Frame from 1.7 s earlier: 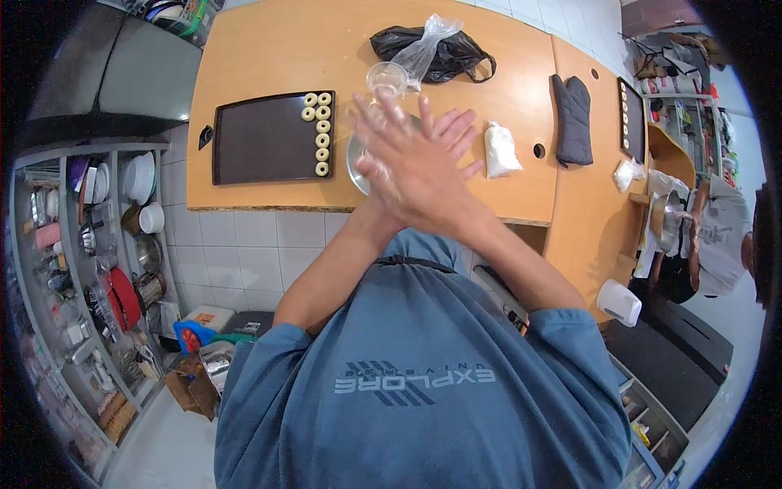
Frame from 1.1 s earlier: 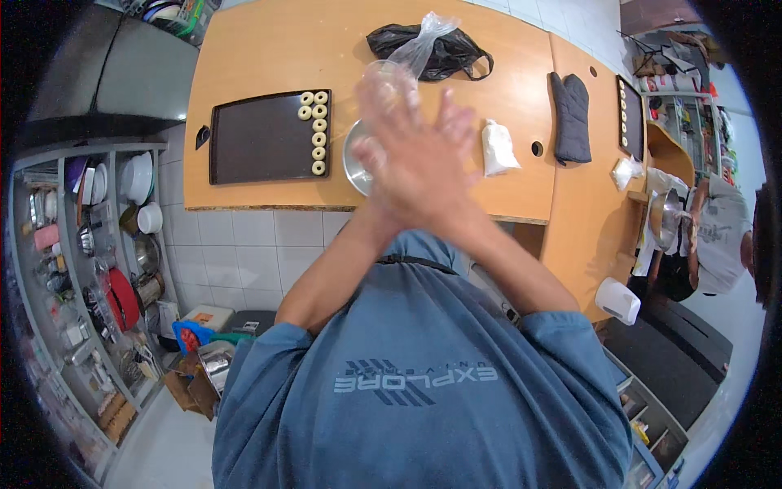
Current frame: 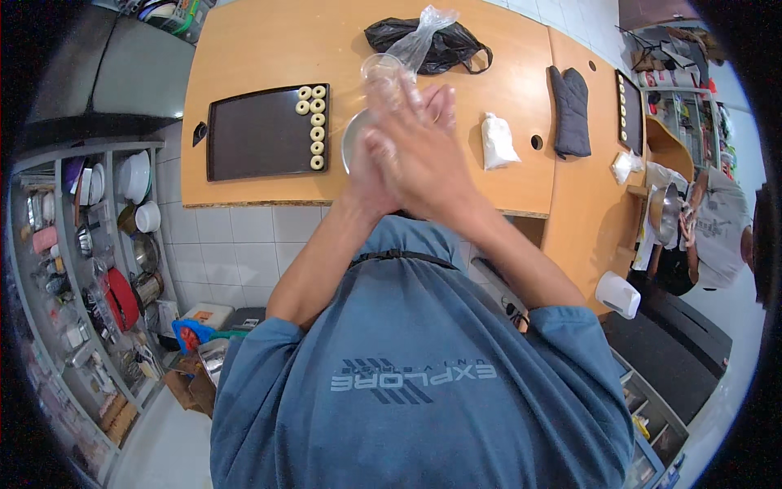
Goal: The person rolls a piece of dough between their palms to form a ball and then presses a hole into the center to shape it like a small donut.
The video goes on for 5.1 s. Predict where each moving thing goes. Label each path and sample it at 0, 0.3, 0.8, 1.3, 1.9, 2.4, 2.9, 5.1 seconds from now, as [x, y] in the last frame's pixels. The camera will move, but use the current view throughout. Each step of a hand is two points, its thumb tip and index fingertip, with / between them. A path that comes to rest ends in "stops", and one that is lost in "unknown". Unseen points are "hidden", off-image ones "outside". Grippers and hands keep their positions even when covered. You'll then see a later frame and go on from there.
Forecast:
left hand: [388, 107]/[431, 78] [367, 98]/[437, 87] [405, 98]/[466, 97] [383, 100]/[437, 83] [387, 98]/[434, 83] [407, 101]/[456, 91] unknown
right hand: [362, 144]/[357, 90] [358, 149]/[363, 91] [353, 158]/[356, 99] [381, 138]/[390, 88] [344, 164]/[341, 111] [358, 140]/[359, 87] [375, 120]/[388, 68] [384, 155]/[386, 102]

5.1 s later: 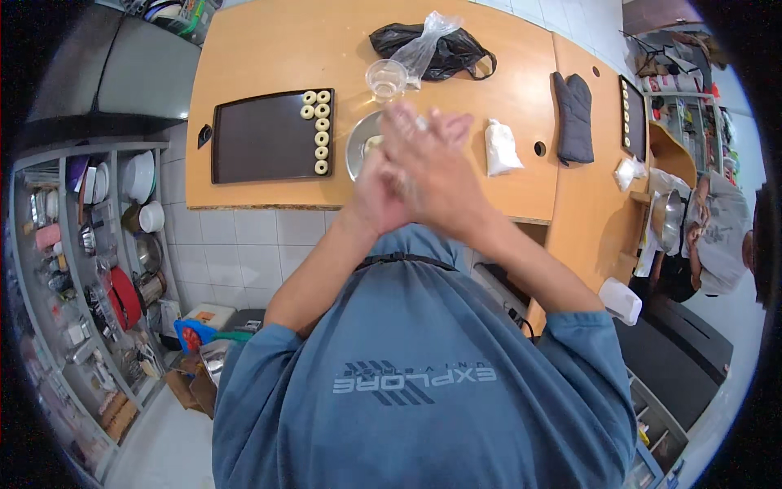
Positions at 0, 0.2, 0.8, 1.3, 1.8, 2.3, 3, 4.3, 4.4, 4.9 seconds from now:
left hand: [408, 118]/[466, 117] [392, 118]/[465, 111] [405, 118]/[456, 102] [382, 117]/[448, 100] [401, 113]/[459, 101] [394, 113]/[460, 107] [393, 116]/[460, 110] [385, 119]/[444, 109] stops
right hand: [387, 163]/[389, 111] [380, 184]/[372, 129] [378, 133]/[377, 84] [369, 171]/[367, 118] [360, 154]/[360, 101] [370, 183]/[364, 133] [386, 175]/[381, 125] [381, 176]/[379, 131] [374, 155]/[382, 108] [376, 186]/[367, 138]

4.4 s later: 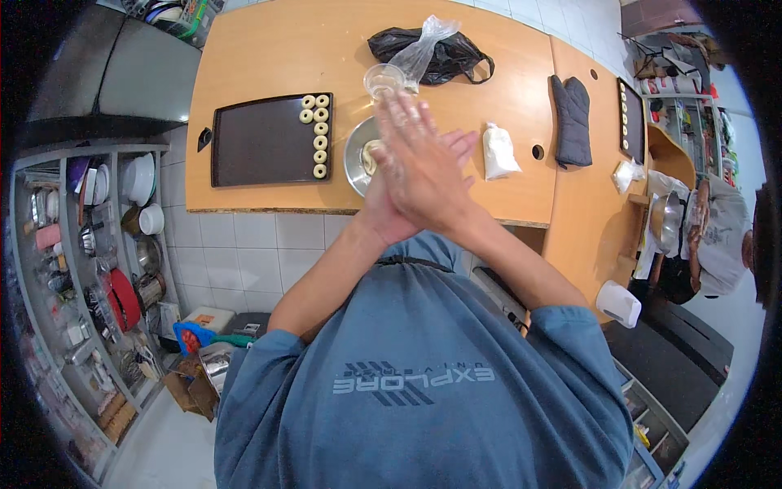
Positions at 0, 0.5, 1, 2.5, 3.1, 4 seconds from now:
left hand: [390, 126]/[443, 118] [385, 123]/[442, 113] [385, 132]/[448, 127] [368, 118]/[436, 107] [376, 123]/[443, 112] [369, 117]/[444, 106]
right hand: [372, 158]/[381, 111] [374, 189]/[365, 141] [363, 170]/[358, 119] [383, 170]/[375, 124] [372, 188]/[362, 144] [361, 195]/[350, 152]

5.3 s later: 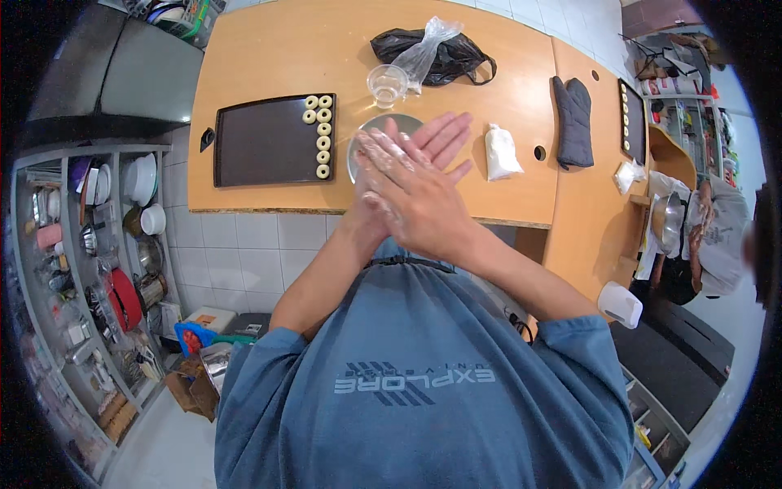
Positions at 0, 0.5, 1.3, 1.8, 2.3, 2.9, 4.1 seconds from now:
right hand: [378, 192]/[366, 149] [381, 153]/[384, 106] [375, 196]/[365, 150] [381, 167]/[379, 115] [377, 158]/[378, 109] [382, 162]/[378, 114] [409, 172]/[417, 200]

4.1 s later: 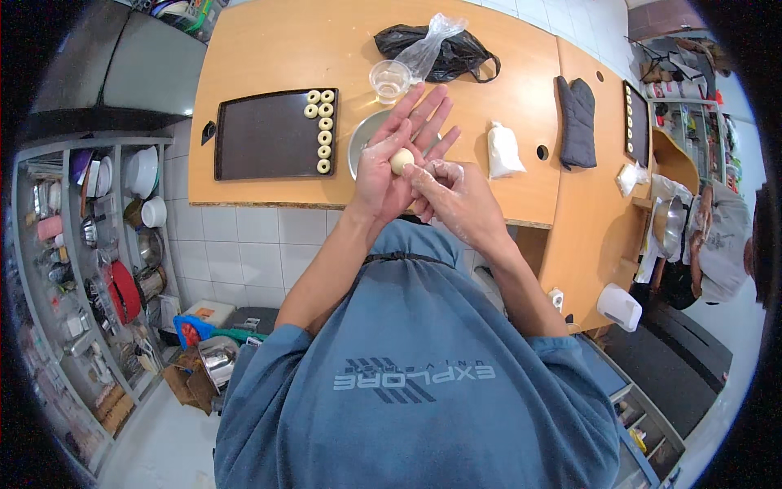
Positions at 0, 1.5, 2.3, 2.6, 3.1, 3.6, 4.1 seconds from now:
small piece of pale dough: [402, 161] [404, 172] [417, 165] [422, 165] [430, 162] [446, 140] [445, 136]
left hand: [405, 119]/[423, 86] [393, 119]/[450, 105] [386, 101]/[446, 80] [387, 97]/[450, 87] [402, 102]/[470, 104] [426, 127]/[440, 114] [436, 142]/[434, 125]
right hand: [409, 169]/[417, 197] [408, 173]/[413, 195] [420, 167]/[430, 165] [420, 167]/[425, 160] [426, 159]/[432, 161] [443, 143]/[451, 139] [443, 142]/[448, 142]

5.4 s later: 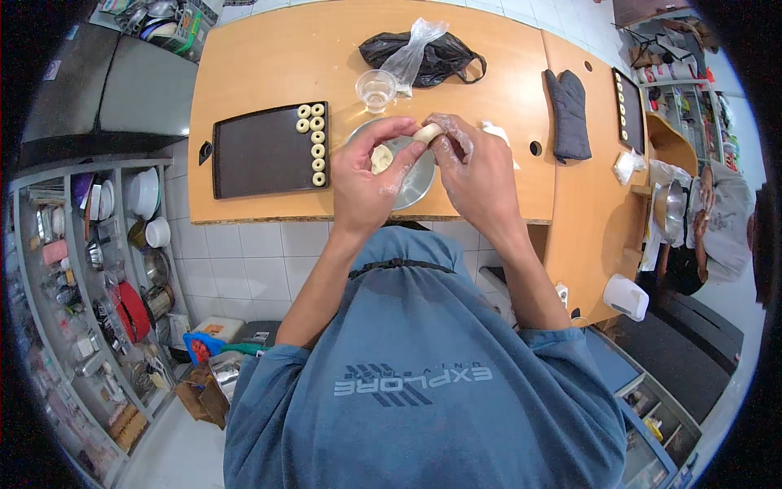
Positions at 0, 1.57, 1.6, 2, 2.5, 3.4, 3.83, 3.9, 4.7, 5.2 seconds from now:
small piece of pale dough: [428, 133] [412, 124] [413, 124] [418, 124] [413, 130] [408, 142] stops
left hand: [419, 148]/[410, 120] [404, 133]/[402, 113] [404, 133]/[403, 113] [413, 139]/[413, 112] [407, 132]/[409, 112] [391, 136]/[399, 115] [384, 135]/[396, 115] stops
right hand: [436, 140]/[433, 128] [423, 137]/[429, 125] [423, 136]/[428, 125] [427, 136]/[430, 119] [428, 139]/[427, 118] [417, 145]/[413, 136] [419, 142]/[414, 132] [420, 141]/[418, 128] [420, 148]/[418, 131] [421, 143]/[417, 124]

